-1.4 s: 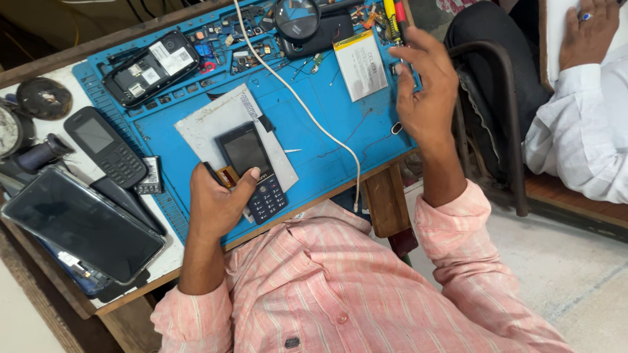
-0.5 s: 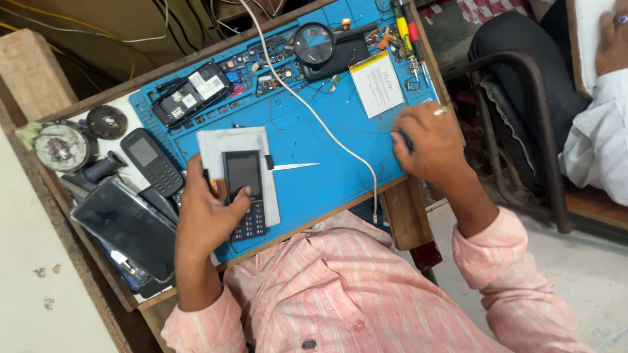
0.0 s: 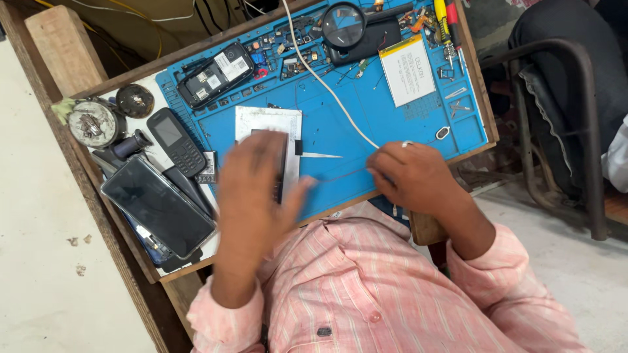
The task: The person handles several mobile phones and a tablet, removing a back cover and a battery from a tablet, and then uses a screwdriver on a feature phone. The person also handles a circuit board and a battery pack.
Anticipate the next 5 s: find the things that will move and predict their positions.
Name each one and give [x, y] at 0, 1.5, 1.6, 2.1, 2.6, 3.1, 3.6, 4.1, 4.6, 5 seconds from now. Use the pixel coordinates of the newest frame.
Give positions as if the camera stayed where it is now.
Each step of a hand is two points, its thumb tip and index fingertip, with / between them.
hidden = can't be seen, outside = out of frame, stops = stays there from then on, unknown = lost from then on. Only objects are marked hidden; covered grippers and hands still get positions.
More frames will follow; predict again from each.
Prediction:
black Karbonn keypad phone: [273, 157] [261, 175] stops
small oval phone speaker: [443, 132] [443, 132] [443, 132] [443, 132] [443, 132] [443, 132] [443, 132] [432, 135] [367, 176] [363, 175]
left hand: [310, 181]/[281, 137] [293, 168]/[303, 164] [303, 169]/[312, 165] [319, 172]/[325, 169] [314, 168]/[322, 165] [311, 166]/[317, 161] [307, 184]/[310, 181] [324, 179]/[329, 175] [346, 175]/[347, 168] [351, 182]/[352, 173]
right hand: [373, 172]/[375, 167] [336, 116]/[336, 109] [334, 146]/[332, 141] [346, 162]/[346, 162] [335, 183]/[330, 183] [415, 274]/[404, 265] [429, 204]/[420, 194] [432, 140]/[429, 131] [372, 181]/[367, 168] [366, 178]/[355, 158]

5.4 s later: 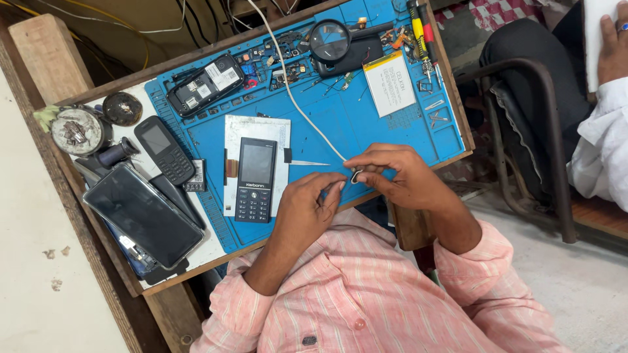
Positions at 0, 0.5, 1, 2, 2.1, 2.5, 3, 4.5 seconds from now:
small oval phone speaker: [356, 176] [356, 176] [354, 178] [290, 179] [293, 178] [301, 180] [303, 180] [339, 202]
black magnifying glass: [330, 40] [330, 40] [330, 40] [318, 52] [319, 53] [314, 100] [315, 112] [315, 112]
black phone back cover: [351, 57] [351, 57] [351, 57] [351, 57] [351, 57] [351, 57] [340, 62] [329, 86]
small orange flex cable: hidden hidden hidden [351, 36] [351, 36] [351, 36] [352, 59] hidden
left hand: [342, 184]/[344, 176] [344, 187]/[345, 182] [344, 191]/[347, 188] [288, 186]/[290, 179] [289, 185]/[291, 178] [295, 187]/[298, 181] [297, 187]/[300, 182] [321, 214]/[328, 211]
right hand: [361, 179]/[348, 164] [359, 180]/[349, 167] [355, 184]/[352, 174] [353, 83]/[356, 58] [351, 92]/[354, 71] [348, 134]/[346, 112] [348, 88]/[346, 41] [324, 94]/[326, 66]

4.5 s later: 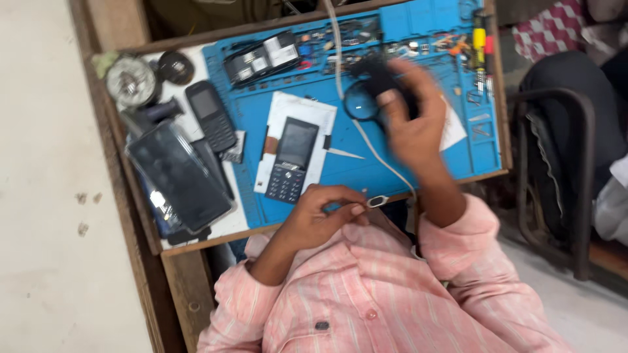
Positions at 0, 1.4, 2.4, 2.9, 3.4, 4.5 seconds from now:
small oval phone speaker: [377, 201] [340, 177] [351, 179] [360, 179] [342, 177] [350, 176]
black phone back cover: [388, 86] [281, 131] stops
small orange flex cable: hidden hidden [552, 171] [487, 183] [448, 190] hidden
left hand: [358, 210]/[364, 209] [330, 189]/[337, 187] [344, 192]/[348, 191] [354, 190]/[355, 189] [339, 187]/[339, 185] [345, 187]/[347, 185]
right hand: [382, 94]/[390, 66] [392, 90]/[398, 73] [511, 176]/[512, 173] [393, 228]/[387, 233] [437, 190]/[434, 185] [441, 179]/[442, 175]

